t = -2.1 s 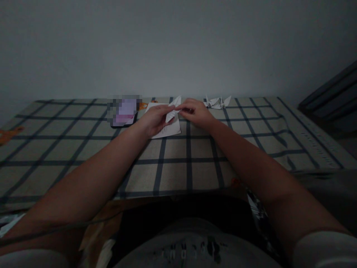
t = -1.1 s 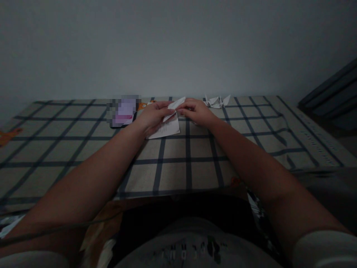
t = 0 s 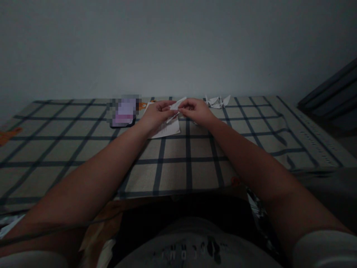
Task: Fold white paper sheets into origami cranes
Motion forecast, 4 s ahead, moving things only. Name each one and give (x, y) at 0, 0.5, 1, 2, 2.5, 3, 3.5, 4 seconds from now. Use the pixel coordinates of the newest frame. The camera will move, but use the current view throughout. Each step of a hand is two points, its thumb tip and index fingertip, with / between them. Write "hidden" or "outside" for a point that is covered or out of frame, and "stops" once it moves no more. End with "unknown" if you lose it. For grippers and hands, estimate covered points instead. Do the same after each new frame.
left hand: (179, 113)/(178, 103) (179, 114)/(178, 105) (178, 113)/(176, 103) (179, 107)/(173, 112) (177, 108)/(172, 111) unknown
right hand: (179, 111)/(178, 110) (178, 108)/(179, 107) (175, 106)/(180, 110) (174, 111)/(178, 114) (174, 113)/(177, 117) (173, 111)/(177, 117) (174, 113)/(177, 118) (180, 109)/(182, 113)

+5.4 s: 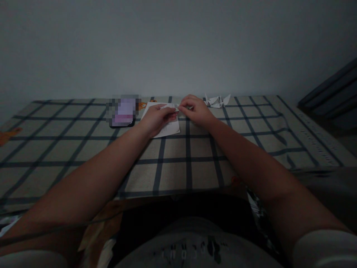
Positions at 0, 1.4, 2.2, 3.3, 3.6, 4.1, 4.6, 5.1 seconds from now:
white folded paper crane: (172, 106) (171, 104) (174, 105) (176, 109) (176, 110) (175, 110) (178, 116) (174, 111)
left hand: (176, 110)/(174, 109) (173, 106)/(170, 106) (175, 106)/(170, 107) (181, 110)/(177, 111) (179, 111)/(175, 113) (179, 111)/(175, 113) (183, 115)/(176, 118) (179, 107)/(175, 109)
right hand: (178, 108)/(179, 111) (177, 104)/(178, 100) (178, 103)/(179, 101) (176, 103)/(182, 108) (175, 103)/(181, 109) (176, 102)/(180, 109) (180, 104)/(186, 109) (173, 110)/(179, 113)

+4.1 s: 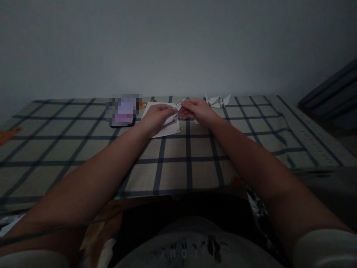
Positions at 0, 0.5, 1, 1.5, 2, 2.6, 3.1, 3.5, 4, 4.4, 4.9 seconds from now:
left hand: (179, 111)/(175, 112) (183, 115)/(177, 118) (179, 106)/(175, 109) (180, 108)/(176, 109) (180, 109)/(175, 112) (178, 102)/(169, 111) (171, 93)/(170, 103) (180, 105)/(176, 107) (178, 104)/(176, 108) (176, 108)/(174, 104) (177, 109)/(176, 108)
right hand: (176, 102)/(180, 109) (180, 104)/(186, 109) (173, 110)/(179, 112) (174, 112)/(178, 114) (176, 114)/(180, 117) (176, 117)/(179, 119) (175, 109)/(178, 112) (179, 105)/(182, 104) (177, 108)/(178, 107) (177, 108)/(178, 103) (178, 107)/(179, 106)

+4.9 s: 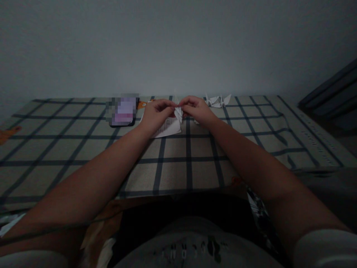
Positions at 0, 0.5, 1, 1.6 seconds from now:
white folded paper crane: (178, 112) (178, 109) (176, 109) (176, 105)
left hand: (177, 109)/(176, 108) (178, 108)/(175, 105) (180, 108)/(174, 110) (177, 101)/(173, 105)
right hand: (178, 107)/(179, 106) (176, 109)/(176, 99) (175, 110)/(177, 111) (179, 97)/(179, 101)

